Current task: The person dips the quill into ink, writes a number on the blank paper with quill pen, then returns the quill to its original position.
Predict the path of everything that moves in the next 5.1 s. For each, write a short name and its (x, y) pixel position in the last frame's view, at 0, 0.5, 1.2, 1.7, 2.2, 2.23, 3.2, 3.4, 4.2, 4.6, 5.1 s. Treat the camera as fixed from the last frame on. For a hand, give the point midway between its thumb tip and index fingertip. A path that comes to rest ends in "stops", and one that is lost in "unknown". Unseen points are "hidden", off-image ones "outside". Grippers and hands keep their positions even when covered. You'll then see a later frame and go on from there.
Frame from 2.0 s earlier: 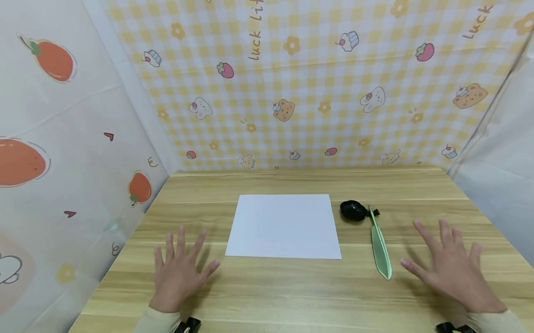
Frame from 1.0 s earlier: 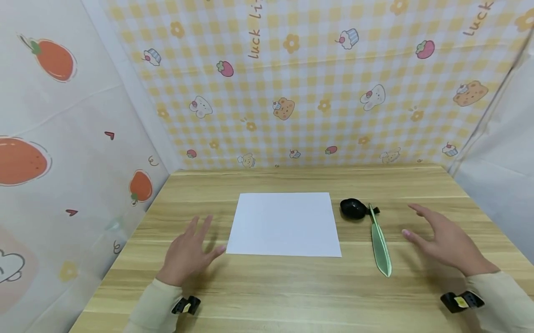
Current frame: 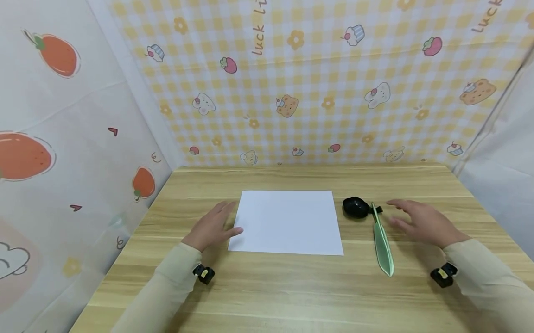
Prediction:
green feather quill pen: (381, 241) (381, 241) (381, 241) (381, 241) (381, 241) (381, 241) (381, 241) (381, 241) (380, 238) (381, 229) (379, 220)
right hand: (388, 213) (379, 217) (375, 219) (375, 220) (374, 223) (374, 223) (375, 223) (376, 223) (379, 223) (380, 219) (379, 214)

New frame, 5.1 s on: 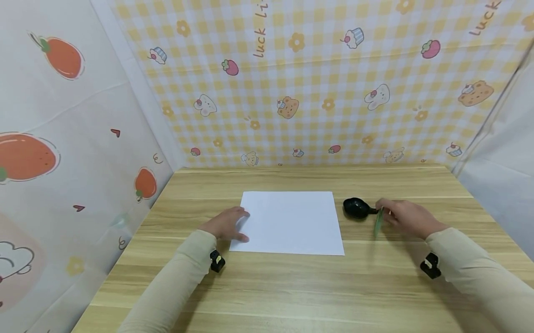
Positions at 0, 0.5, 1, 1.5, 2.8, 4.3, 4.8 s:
green feather quill pen: (379, 220) (383, 210) (387, 201) (393, 192) (404, 190) (396, 198) (391, 197)
right hand: (379, 214) (379, 211) (376, 209) (377, 208) (375, 200) (365, 203) (364, 203)

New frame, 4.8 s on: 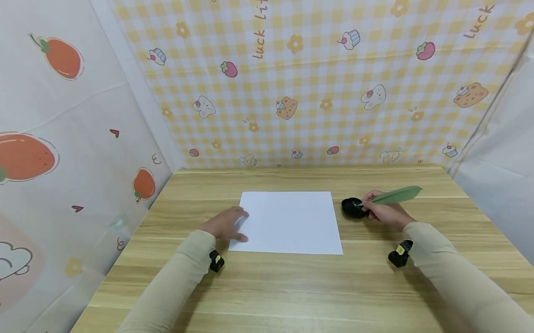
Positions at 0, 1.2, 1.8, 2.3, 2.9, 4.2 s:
green feather quill pen: (390, 197) (389, 197) (388, 195) (387, 193) (376, 191) (350, 191)
right hand: (363, 203) (362, 204) (361, 203) (358, 200) (347, 198) (326, 197)

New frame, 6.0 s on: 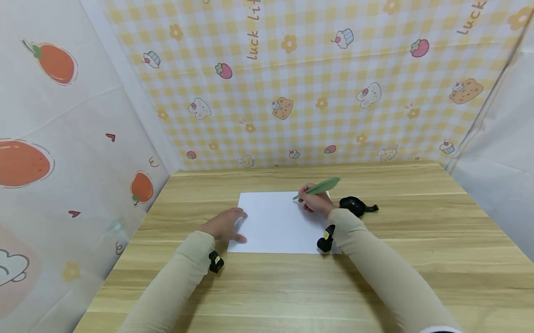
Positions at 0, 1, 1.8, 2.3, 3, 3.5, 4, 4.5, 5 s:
green feather quill pen: (318, 189) (306, 187) (305, 188) (301, 193) (298, 197) (297, 201) (299, 205) (300, 209) (303, 214)
right hand: (297, 195) (288, 193) (288, 194) (282, 200) (278, 208) (278, 213) (278, 218) (279, 225) (281, 231)

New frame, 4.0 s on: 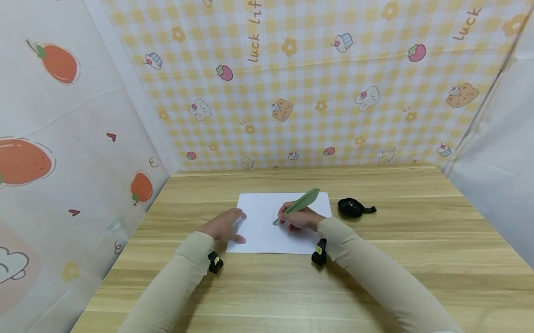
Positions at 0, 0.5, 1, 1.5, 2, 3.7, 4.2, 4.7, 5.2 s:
green feather quill pen: (298, 205) (299, 210) (302, 215) (306, 220) (312, 222) (325, 212) (323, 207) (318, 205) (312, 204)
right hand: (277, 219) (278, 225) (280, 231) (284, 237) (290, 240) (304, 229) (302, 223) (298, 219) (291, 217)

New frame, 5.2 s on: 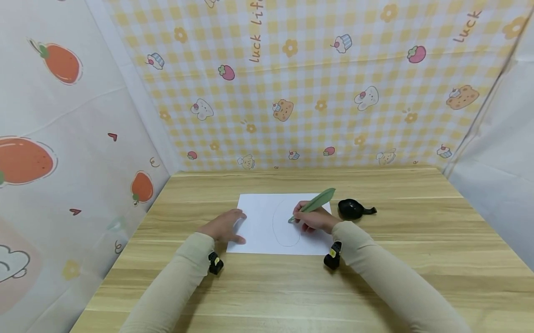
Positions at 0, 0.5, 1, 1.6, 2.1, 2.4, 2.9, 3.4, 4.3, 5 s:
green feather quill pen: (313, 204) (308, 206) (302, 209) (301, 210) (300, 212) (300, 213) (300, 213) (300, 212) (316, 206) (334, 203)
right hand: (292, 217) (286, 218) (281, 222) (280, 223) (279, 225) (278, 226) (278, 227) (279, 226) (292, 216) (309, 211)

